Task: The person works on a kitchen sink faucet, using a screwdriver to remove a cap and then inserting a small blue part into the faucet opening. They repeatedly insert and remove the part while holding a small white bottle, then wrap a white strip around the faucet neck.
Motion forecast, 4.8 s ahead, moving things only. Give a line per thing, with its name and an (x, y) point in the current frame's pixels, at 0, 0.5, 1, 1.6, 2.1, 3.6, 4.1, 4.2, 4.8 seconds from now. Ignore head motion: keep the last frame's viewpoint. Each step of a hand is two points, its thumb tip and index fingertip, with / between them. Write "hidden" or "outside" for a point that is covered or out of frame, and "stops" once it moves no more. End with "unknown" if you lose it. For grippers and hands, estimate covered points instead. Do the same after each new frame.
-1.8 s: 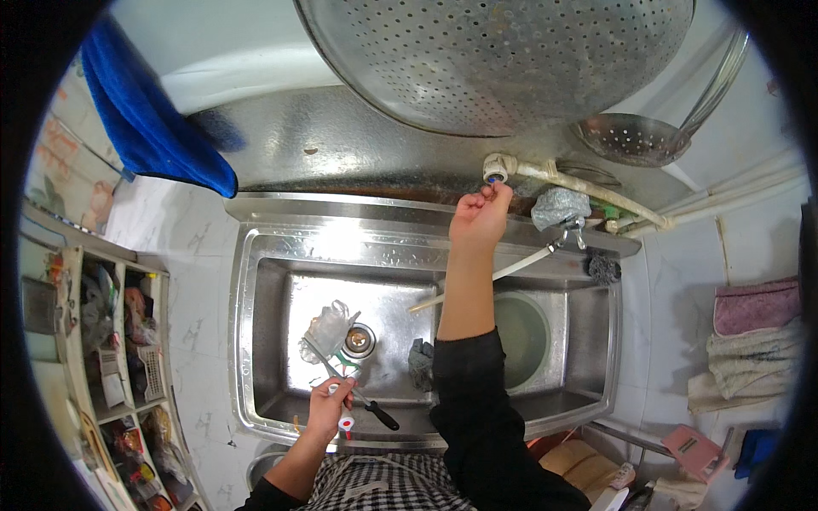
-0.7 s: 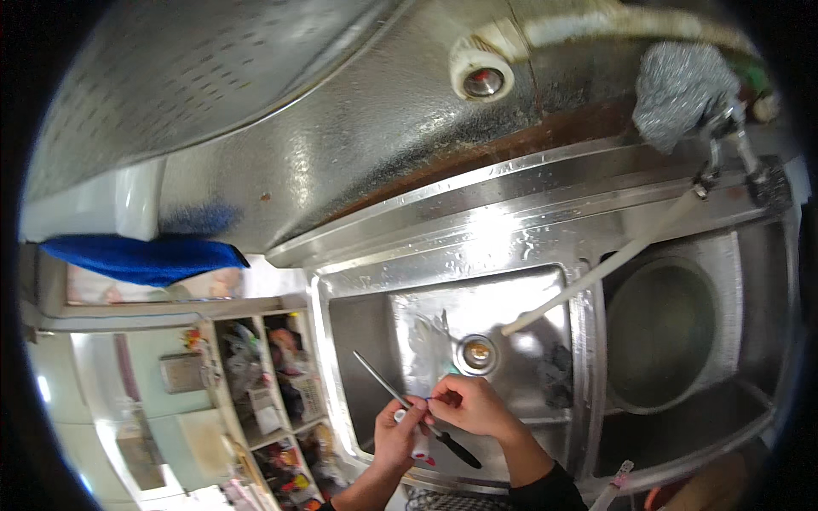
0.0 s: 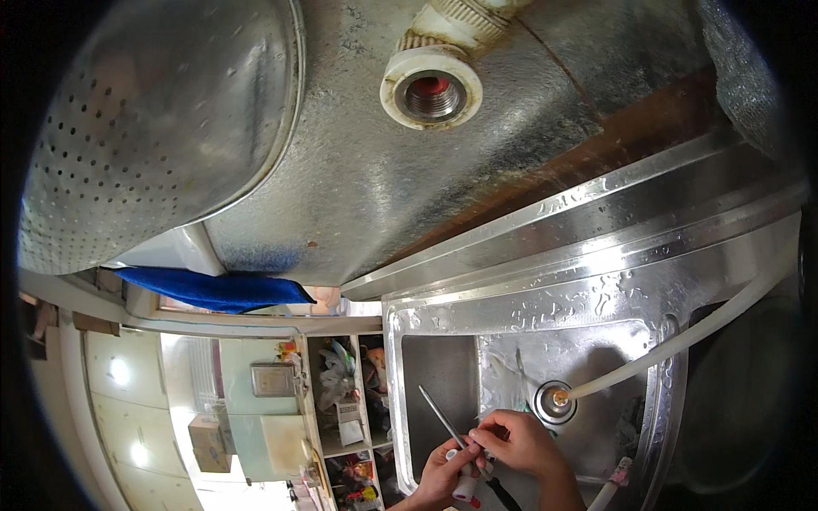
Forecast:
black-handled screwdriver: (470, 452) (467, 452) (461, 451) (486, 474) (603, 436) (595, 412) (667, 335) (664, 330) (651, 275)
white plastic tap with red handle: (463, 483) (460, 484) (455, 483) (448, 473) (439, 467) (443, 470) (466, 469) (467, 469) (504, 457)
small blue ring washer: (468, 439) (473, 446) (474, 439) (467, 429) (452, 422) (463, 429) (499, 424) (500, 422) (538, 400)
left hand: (470, 447)/(477, 446) (468, 447)/(476, 446) (465, 443)/(470, 445) (454, 433)/(459, 434) (440, 426)/(446, 426) (455, 431)/(460, 431) (487, 429)/(495, 425) (489, 428)/(497, 424) (526, 407)/(537, 401)
right hand: (474, 435)/(481, 434) (476, 441)/(481, 439) (469, 476)/(480, 449) (499, 496)/(506, 471) (623, 505)/(627, 452) (589, 459)/(626, 393) (632, 357)/(688, 321) (627, 328)/(687, 293) (626, 319)/(637, 289)

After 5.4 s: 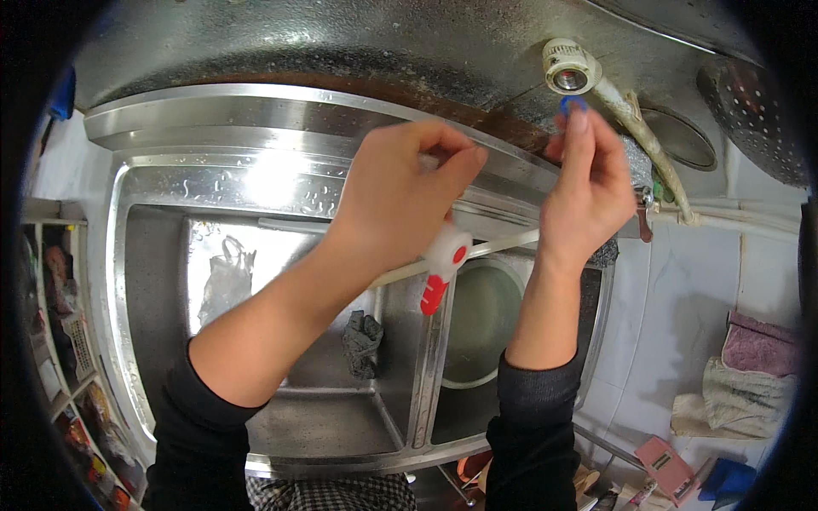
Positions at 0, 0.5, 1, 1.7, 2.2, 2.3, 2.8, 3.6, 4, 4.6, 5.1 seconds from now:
white plastic tap with red handle: (445, 249) (518, 185) (529, 175) (537, 173) (539, 170) (540, 170) (566, 197) (534, 226) (485, 261) (412, 322) (366, 341)
small blue ring washer: (573, 106) (590, 89) (577, 89) (575, 86) (574, 85) (574, 84) hidden hidden hidden (572, 83) (572, 84)
left hand: (480, 162)/(472, 166) (541, 105)/(530, 114) (554, 100)/(533, 105) (557, 98)/(535, 104) (559, 95)/(537, 100) (557, 93)/(534, 99) (562, 86)/(536, 89) (543, 117)/(532, 104) (508, 152)/(500, 131) (439, 216)/(438, 187) (391, 241)/(389, 216)
right hand: (572, 123)/(568, 118) (587, 97)/(597, 93) (568, 93)/(587, 88) (569, 95)/(585, 85) (554, 115)/(571, 85) (555, 116)/(572, 85) (585, 93)/(597, 87) (568, 81)/(590, 81) (567, 78)/(589, 80) (566, 92)/(585, 85) (572, 91)/(554, 82)

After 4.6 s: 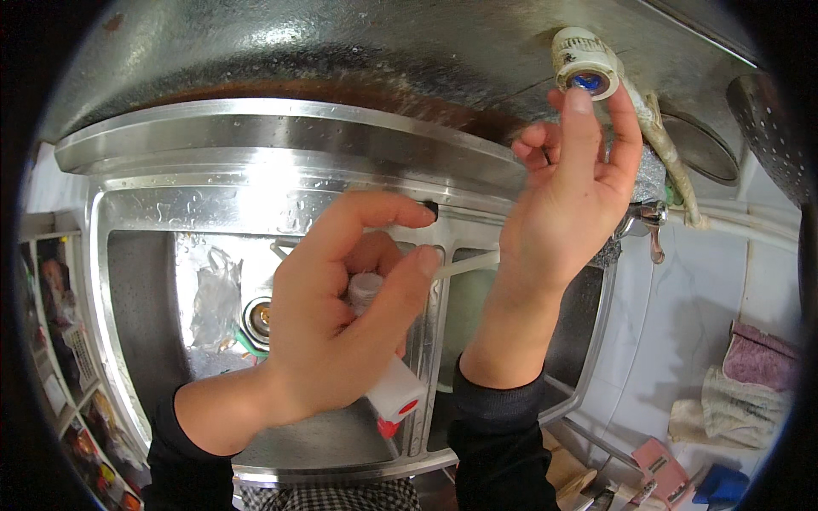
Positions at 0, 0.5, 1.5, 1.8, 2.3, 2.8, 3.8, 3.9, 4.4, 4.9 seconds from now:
white plastic tap with red handle: (390, 381) (343, 393) (322, 407) (311, 403) (315, 421) (313, 434) (526, 223) (527, 225) (528, 232) (524, 226)
small blue ring washer: (585, 83) (585, 83) (583, 84) (580, 82) (575, 78) (571, 75) hidden hidden hidden hidden
left hand: (419, 258)/(419, 218) (366, 281)/(364, 250) (337, 315)/(337, 291) (328, 313)/(327, 292) (327, 337)/(326, 318) (319, 355)/(319, 338) (557, 68)/(548, 96) (560, 66)/(554, 97) (553, 75)/(558, 112) (560, 81)/(560, 118)
right hand: (579, 96)/(600, 85) (586, 94)/(564, 82) (595, 100)/(565, 89) (592, 95)/(566, 80) (585, 85)/(562, 73) (576, 106)/(562, 95) (564, 85)/(572, 86) (563, 87)/(571, 88) (565, 92)/(574, 90) (571, 96)/(577, 92)

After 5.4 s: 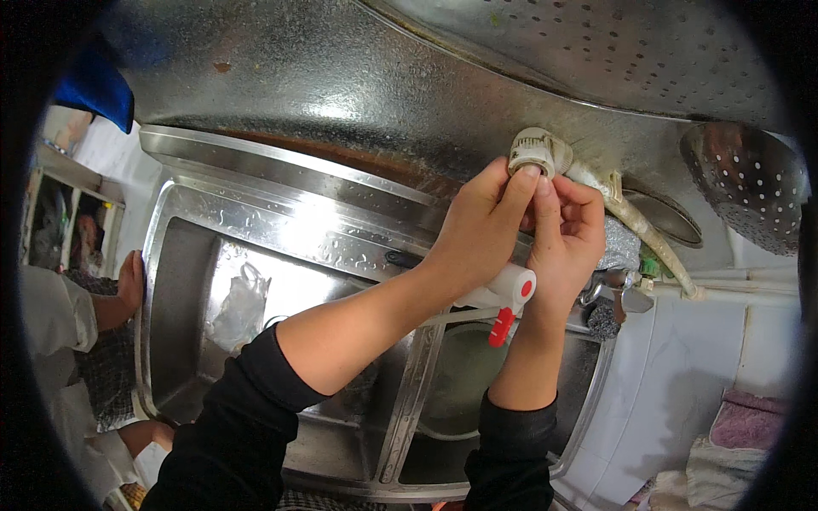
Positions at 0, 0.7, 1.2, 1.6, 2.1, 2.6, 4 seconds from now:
white plastic tap with red handle: (506, 287) (471, 290) (419, 318) (371, 341) (352, 343) (336, 362) (261, 392)
small blue ring washer: hidden (534, 170) hidden hidden hidden hidden (510, 124)
left hand: (529, 168)/(541, 186) (506, 196)/(505, 190) (458, 216)/(463, 208) (412, 241)/(420, 236) (387, 252)/(397, 245) (370, 271)/(383, 267) (256, 287)/(266, 287)
right hand: (542, 182)/(549, 177) (537, 177)/(550, 176) (535, 167)/(553, 176) (530, 161)/(548, 170) (534, 155)/(547, 165) (529, 151)/(539, 159) (290, 388)/(293, 352)

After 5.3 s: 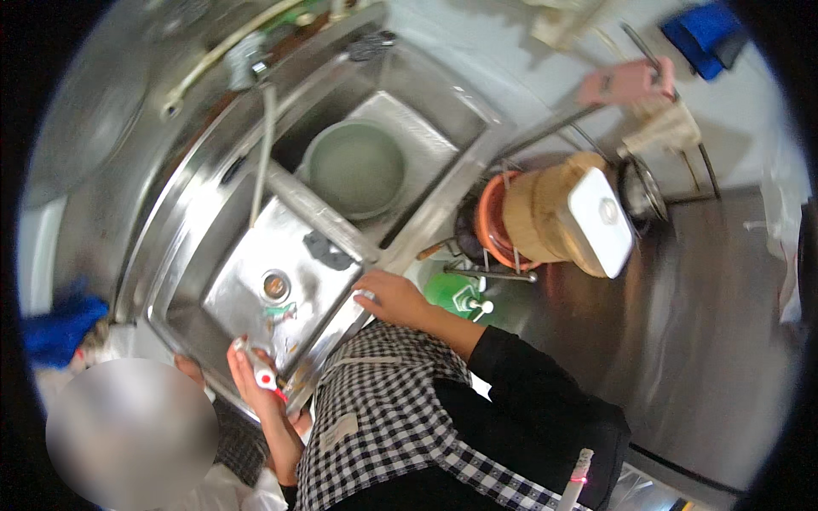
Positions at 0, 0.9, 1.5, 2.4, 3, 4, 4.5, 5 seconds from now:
white plastic tap with red handle: (259, 370) (313, 330) (290, 358) (269, 383) (306, 370) (312, 367) (302, 373) (295, 382)
roll of white thread seal tape: (364, 295) (475, 187) (277, 302) (291, 340) (327, 324) (314, 327) (308, 329) (305, 331)
left hand: (238, 351)/(241, 338) (310, 310)/(302, 294) (281, 330)/(275, 321) (249, 364)/(255, 360) (293, 360)/(289, 340) (302, 358)/(294, 338) (273, 352)/(291, 351) (266, 360)/(284, 357)
right hand: (359, 299)/(360, 289) (484, 205)/(483, 200) (299, 312)/(288, 310) (283, 343)/(272, 337) (308, 314)/(308, 317) (297, 343)/(292, 340) stops

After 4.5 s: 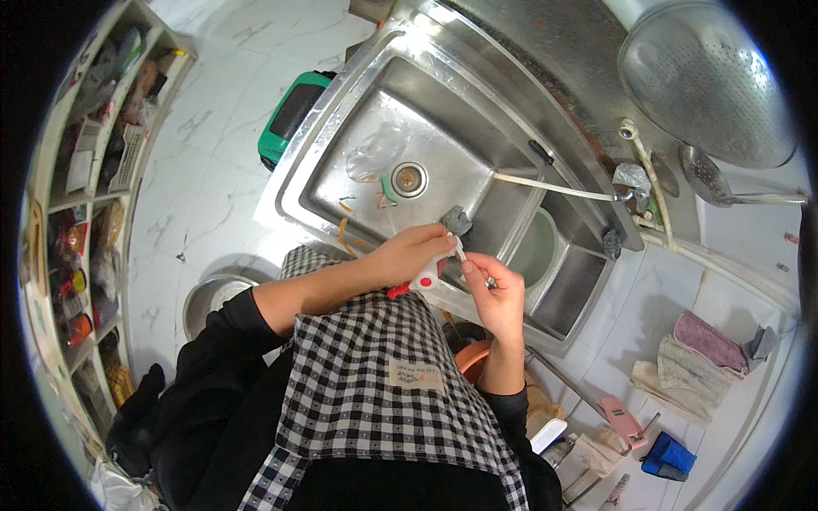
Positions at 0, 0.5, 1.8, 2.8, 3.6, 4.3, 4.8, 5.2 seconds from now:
white plastic tap with red handle: (427, 272) (422, 269) (412, 285) (407, 301) (413, 263) (410, 276) (411, 269) (415, 266)
roll of white thread seal tape: (491, 282) (489, 280) (495, 252) (453, 204) (489, 283) (491, 324) (508, 309) (507, 304)
left hand: (452, 240)/(450, 257) (448, 236)/(451, 255) (459, 272)/(468, 285) (446, 290)/(445, 292) (430, 232)/(443, 239) (432, 244)/(446, 254) (437, 237)/(448, 240) (443, 230)/(447, 229)
right hand: (465, 266)/(466, 256) (464, 265)/(467, 258) (485, 264)/(479, 236) (456, 213)/(457, 187) (495, 304)/(505, 295) (496, 344)/(502, 342) (496, 300)/(494, 295) (496, 296)/(495, 295)

